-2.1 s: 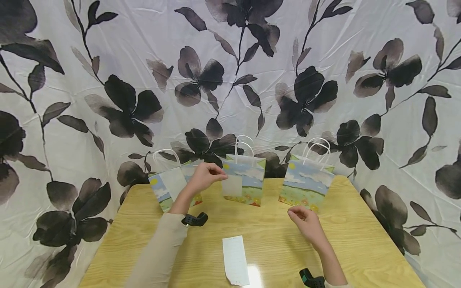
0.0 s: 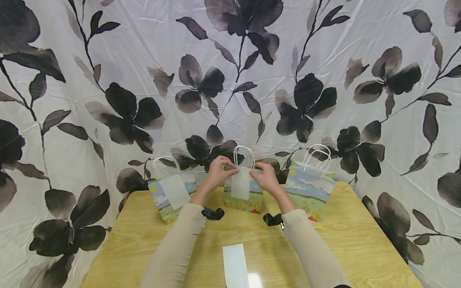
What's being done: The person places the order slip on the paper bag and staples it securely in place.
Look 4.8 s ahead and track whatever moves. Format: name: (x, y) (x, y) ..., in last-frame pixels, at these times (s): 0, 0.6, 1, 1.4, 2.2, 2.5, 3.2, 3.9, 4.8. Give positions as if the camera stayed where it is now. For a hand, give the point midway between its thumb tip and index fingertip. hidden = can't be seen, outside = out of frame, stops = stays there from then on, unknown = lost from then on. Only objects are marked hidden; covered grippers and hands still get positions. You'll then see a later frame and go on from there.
right hand: (242, 169) (241, 170) (240, 170) (241, 170) (242, 169) (242, 168) (257, 172) (286, 202) (299, 229)

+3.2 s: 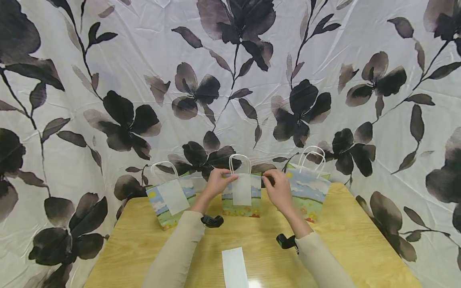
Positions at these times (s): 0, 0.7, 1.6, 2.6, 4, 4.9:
small white stapler: hidden (312, 246) (314, 239) (314, 243) (297, 221) (259, 188)
right hand: (254, 176) (283, 206) (297, 233) (306, 242) (286, 216) (249, 187)

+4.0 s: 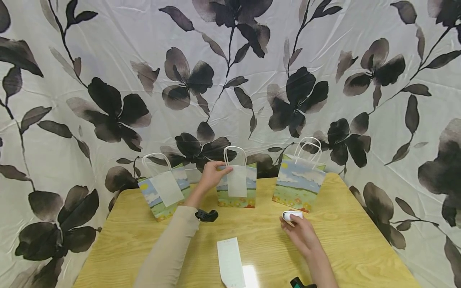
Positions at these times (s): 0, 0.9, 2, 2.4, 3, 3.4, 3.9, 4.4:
small white stapler: (292, 216) (254, 182) (234, 161) (235, 162) stops
right hand: (281, 210) (244, 181) (226, 161) (226, 163) (226, 165) (225, 167) stops

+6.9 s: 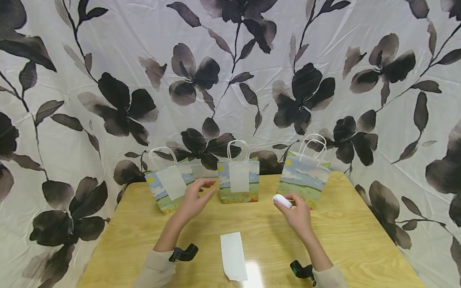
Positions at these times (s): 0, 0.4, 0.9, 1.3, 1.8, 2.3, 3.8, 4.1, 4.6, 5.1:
small white stapler: (282, 202) (293, 211) (306, 223) (311, 229) stops
left hand: (210, 185) (200, 215) (199, 233) (199, 238) (201, 240) (207, 238) (219, 237) stops
right hand: (270, 200) (281, 209) (294, 220) (300, 225) stops

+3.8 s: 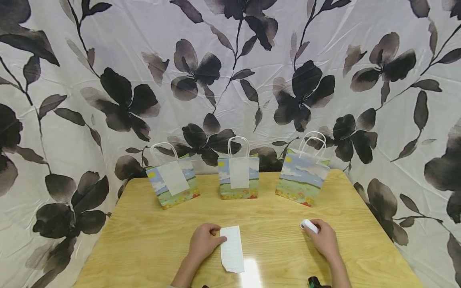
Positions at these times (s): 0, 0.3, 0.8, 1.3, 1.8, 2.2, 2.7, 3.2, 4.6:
white order slip with torn end: (232, 249) (227, 251) (226, 252) (226, 251) (228, 242) (237, 225) (250, 199) (265, 182) (293, 173)
left hand: (219, 232) (218, 232) (218, 231) (218, 229) (216, 225) (224, 209) (234, 186) (252, 166) (285, 162)

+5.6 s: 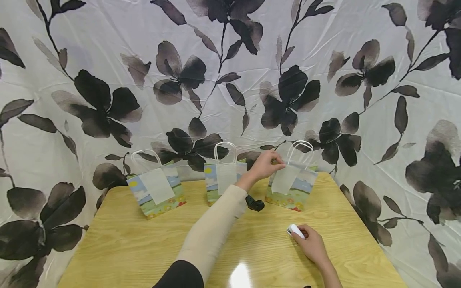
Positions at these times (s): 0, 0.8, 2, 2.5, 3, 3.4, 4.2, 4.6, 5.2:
white order slip with torn end: (285, 179) (279, 186) (279, 191) stops
small white stapler: (296, 232) (296, 234) (296, 234) (296, 234) (296, 234) (296, 234) (296, 230) (295, 230) (299, 222)
landscape-print paper bag: (290, 186) (284, 193) (277, 197) stops
left hand: (277, 166) (269, 172) (268, 175) stops
right hand: (285, 228) (294, 170) (280, 178) (280, 178) (280, 177) (285, 174) (285, 222) (284, 225) (287, 217)

